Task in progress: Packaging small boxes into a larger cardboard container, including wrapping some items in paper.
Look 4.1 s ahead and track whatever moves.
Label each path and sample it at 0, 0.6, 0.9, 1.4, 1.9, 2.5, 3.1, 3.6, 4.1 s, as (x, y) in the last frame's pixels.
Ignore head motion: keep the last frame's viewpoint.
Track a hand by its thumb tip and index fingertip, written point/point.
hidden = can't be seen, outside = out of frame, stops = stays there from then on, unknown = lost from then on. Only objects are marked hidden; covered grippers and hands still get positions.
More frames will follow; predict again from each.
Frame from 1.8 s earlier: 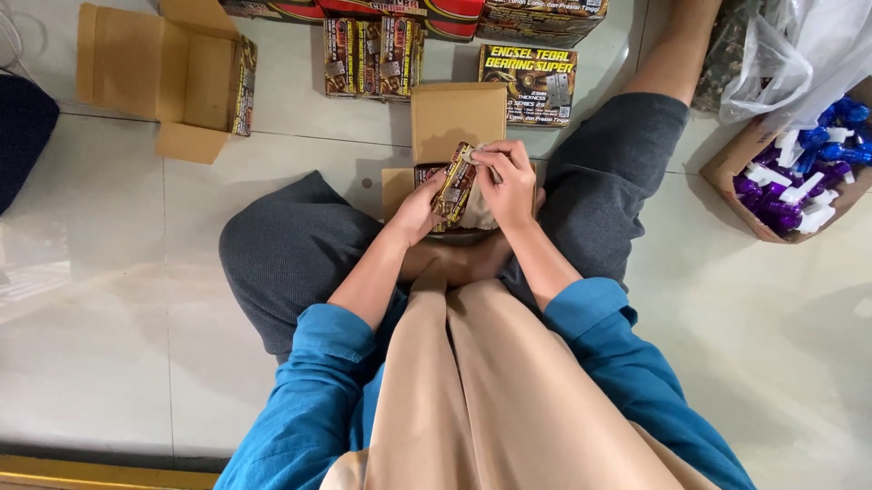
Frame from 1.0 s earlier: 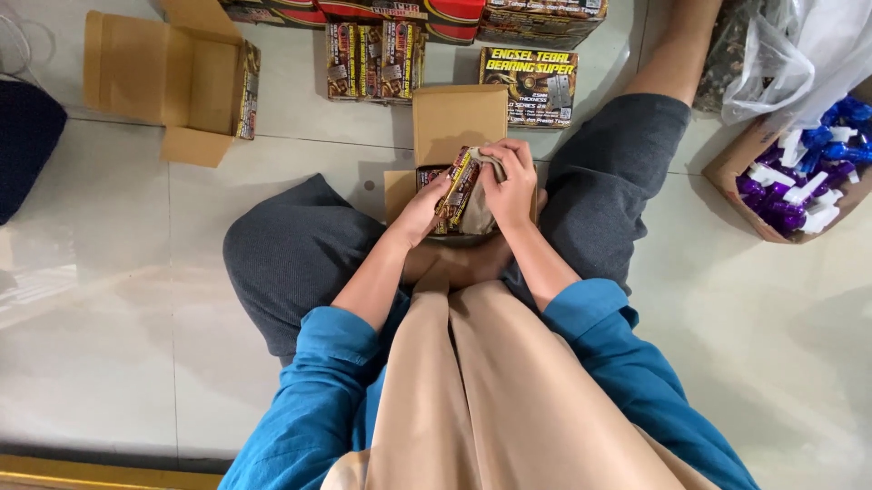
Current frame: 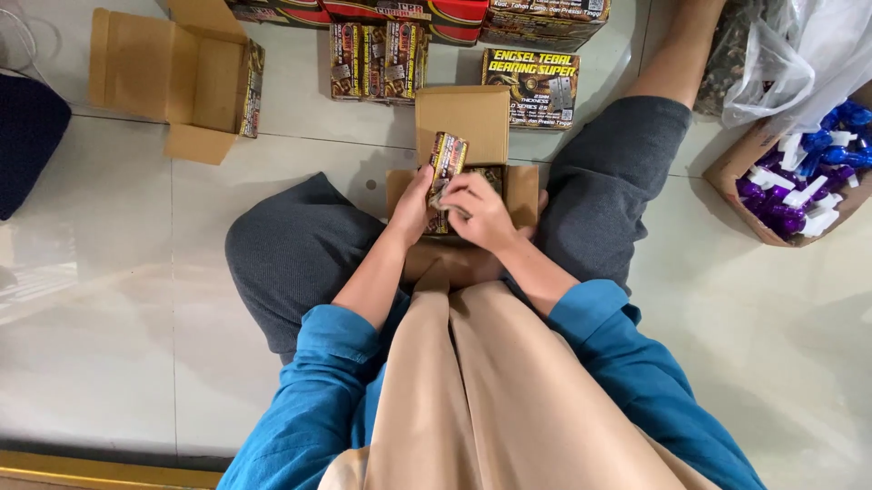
small printed hinge box: (446, 166) (453, 180) (451, 180) (455, 178) (448, 187) (436, 188) (428, 182) (419, 175) (412, 167)
beige wiping cloth: (441, 201) (476, 160) (472, 162) (478, 180) (479, 194) (455, 179) (445, 197) (439, 207) (447, 198)
left hand: (440, 160)/(435, 156) (460, 189)/(453, 158) (452, 189)/(451, 156) (456, 189)/(455, 156) (447, 179)/(447, 160) (430, 163)/(430, 151) (417, 157)/(403, 155) (405, 157)/(407, 150) (398, 157)/(390, 155)
right hand: (453, 201)/(443, 204) (489, 161)/(477, 153) (487, 167)/(468, 161) (487, 157)/(473, 150) (489, 161)/(476, 152) (456, 188)/(444, 186) (449, 204)/(439, 205) (447, 209)/(437, 209) (457, 197)/(448, 198)

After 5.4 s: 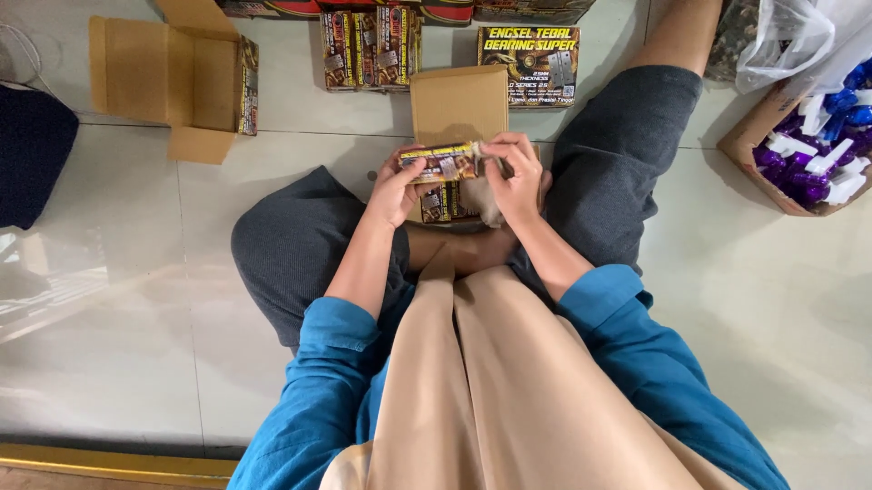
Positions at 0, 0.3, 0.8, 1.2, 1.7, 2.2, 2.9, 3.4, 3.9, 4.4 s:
small printed hinge box: (440, 163) (444, 165) (435, 154) (459, 173) (459, 171) (438, 158) (414, 160) (439, 159) (454, 178) (444, 165)
beige wiping cloth: (482, 193) (483, 195) (473, 181) (488, 145) (485, 142) (456, 175) (429, 223) (436, 198) (479, 184) (437, 195)
left hand: (422, 161)/(421, 148) (426, 164)/(423, 154) (419, 159)/(412, 155) (456, 180)/(455, 155) (455, 178)/(455, 155) (435, 162)/(437, 144) (414, 169)/(431, 168) (417, 152)/(457, 159) (449, 164)/(463, 176) (430, 156)/(451, 165)
right hand: (492, 154)/(483, 146) (491, 152)/(484, 146) (485, 156)/(478, 152) (500, 143)/(492, 137) (493, 142)/(488, 136) (460, 175)/(450, 174) (439, 222)/(433, 224) (443, 197)/(438, 198) (479, 149)/(473, 144) (441, 195)/(440, 196)

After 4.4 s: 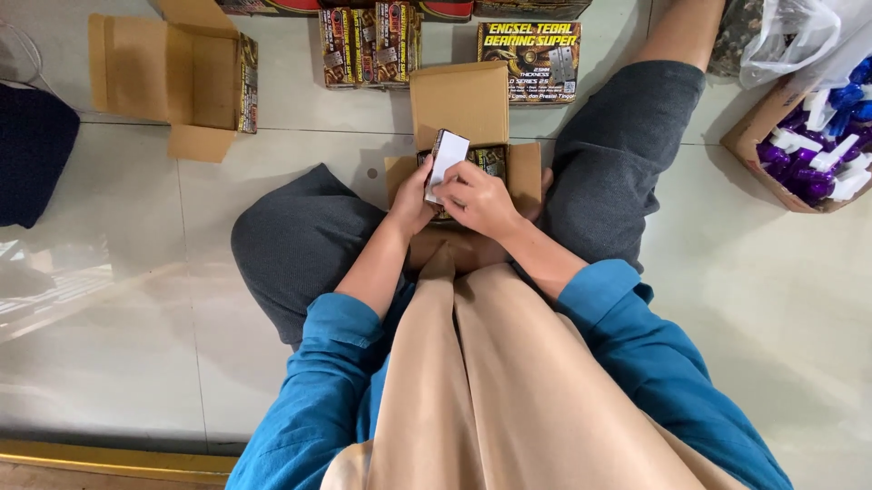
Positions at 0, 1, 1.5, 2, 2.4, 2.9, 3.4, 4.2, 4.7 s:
small printed hinge box: (446, 163) (447, 170) (439, 161) (450, 163) (440, 157) (467, 159) (459, 169) (453, 166) hidden
beige wiping cloth: (439, 195) (477, 154) (461, 177) (452, 203) (477, 232) (493, 217) (495, 222) (489, 220) (514, 191)
left hand: (431, 155)/(453, 163) (437, 159)/(455, 166) (423, 150)/(444, 155) (435, 155)/(452, 166) (430, 154)/(439, 149) (460, 176)/(447, 138) (430, 170)/(418, 130) (460, 187)/(447, 166) (444, 156)/(425, 134)
right hand: (443, 194)/(441, 195) (474, 145)/(473, 141) (455, 173)/(453, 175) (442, 199)/(437, 200) (457, 185)/(459, 179) (482, 162)/(480, 132) (480, 173)/(475, 153) (475, 173)/(482, 178) (501, 143)/(495, 147)

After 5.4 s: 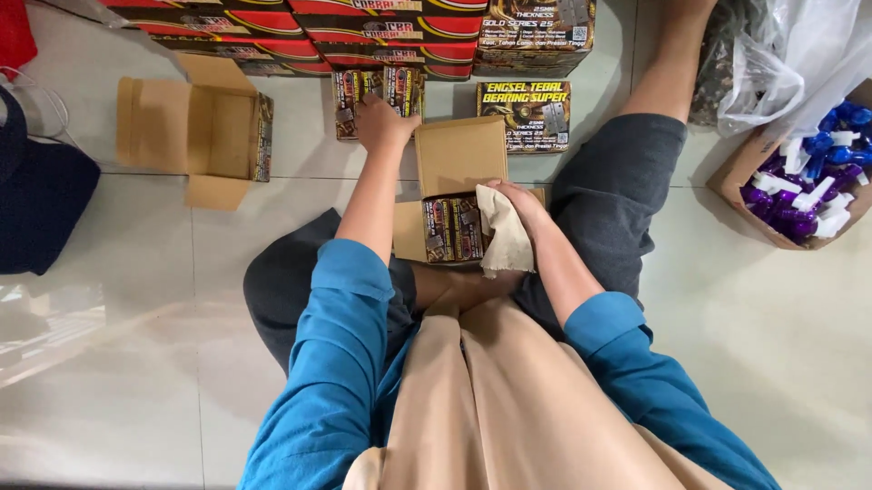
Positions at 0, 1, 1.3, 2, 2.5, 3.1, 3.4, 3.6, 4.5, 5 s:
beige wiping cloth: (503, 231) (499, 209) (454, 193) (463, 179) (443, 204) (441, 223) (437, 240) (452, 183) (474, 204) (449, 238)
small printed hinge box: (398, 93) (456, 218) (453, 218) (454, 210) (450, 210) (453, 203) (453, 204) (451, 211) (454, 208) (456, 204)
left hand: (421, 113)/(374, 106) (456, 211)/(445, 190) (445, 201)/(446, 189) stops
right hand: (491, 185)/(486, 188) (500, 204)/(501, 190) (460, 200)/(456, 194) (464, 185)/(460, 179) (452, 207)/(441, 207) (449, 227)/(438, 226) (451, 234)/(437, 238) (464, 188)/(449, 186) (468, 181)/(464, 175) (460, 240)/(453, 238)

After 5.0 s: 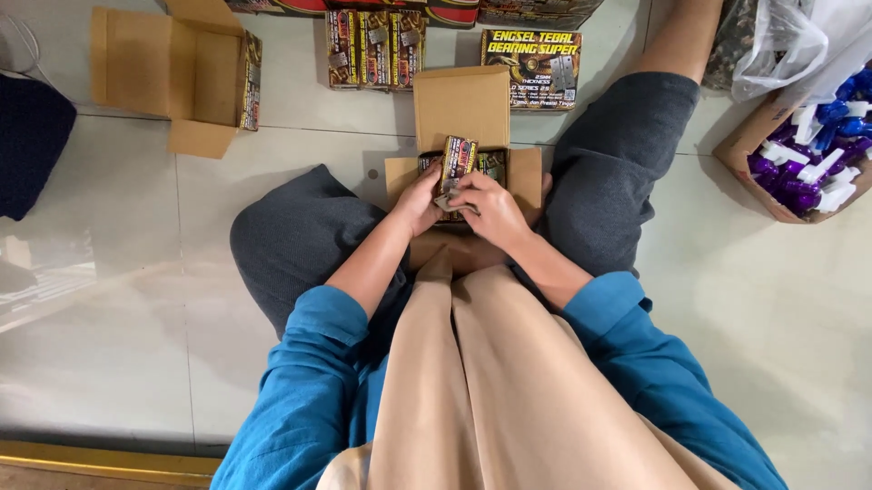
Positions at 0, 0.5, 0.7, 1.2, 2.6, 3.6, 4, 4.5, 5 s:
beige wiping cloth: (450, 201) (501, 176) (491, 185) (486, 188) (485, 174) (461, 158) (471, 149) (457, 167) (454, 168)
small printed hinge box: (458, 167) (454, 176) (449, 169) (452, 171) (432, 171) (439, 176) (442, 181) (437, 172) (434, 168)
left hand: (441, 165)/(449, 154) (460, 178)/(445, 157) (454, 174)/(437, 146) (456, 177)/(450, 151) (426, 146)/(408, 140) (432, 155)/(445, 170) (436, 157)/(450, 173) (432, 148)/(439, 166) (462, 186)/(441, 156)
right hand: (461, 205)/(454, 202) (515, 138)/(510, 126) (502, 150)/(495, 137) (486, 157)/(469, 147) (490, 151)/(474, 138) (468, 166)/(444, 165) (478, 155)/(456, 151) (467, 175)/(445, 174) (461, 175)/(442, 171)

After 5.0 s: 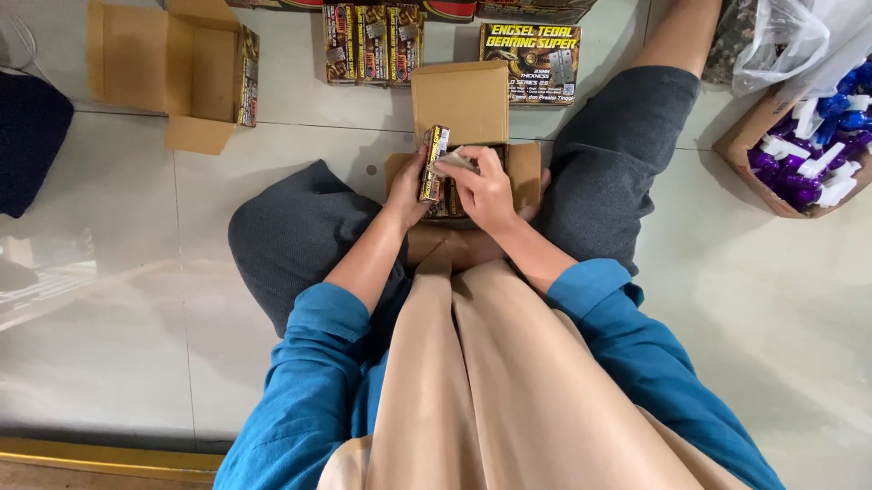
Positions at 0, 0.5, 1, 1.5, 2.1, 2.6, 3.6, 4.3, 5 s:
beige wiping cloth: (452, 163) (434, 187) (482, 192) (502, 202) (505, 202) (473, 142) (451, 178) (428, 203) (476, 135)
small printed hinge box: (433, 163) (416, 157) (439, 161) (461, 190) (457, 186) (449, 175) (436, 163) (427, 154) (460, 179)
left hand: (461, 181)/(440, 152) (402, 143)/(405, 127) (426, 152)/(422, 139) (456, 187)/(467, 176) (454, 170)/(466, 165) (443, 158)/(454, 170) (428, 142)/(446, 152) (429, 151)/(434, 145) (452, 169)/(468, 169)
right hand: (460, 170)/(440, 166) (436, 203)/(426, 196) (476, 170)/(476, 162) (481, 157)/(474, 149) (484, 156)/(477, 149) (478, 151)/(468, 147) (452, 182)/(441, 181) (439, 206)/(430, 210) (484, 143)/(475, 138)

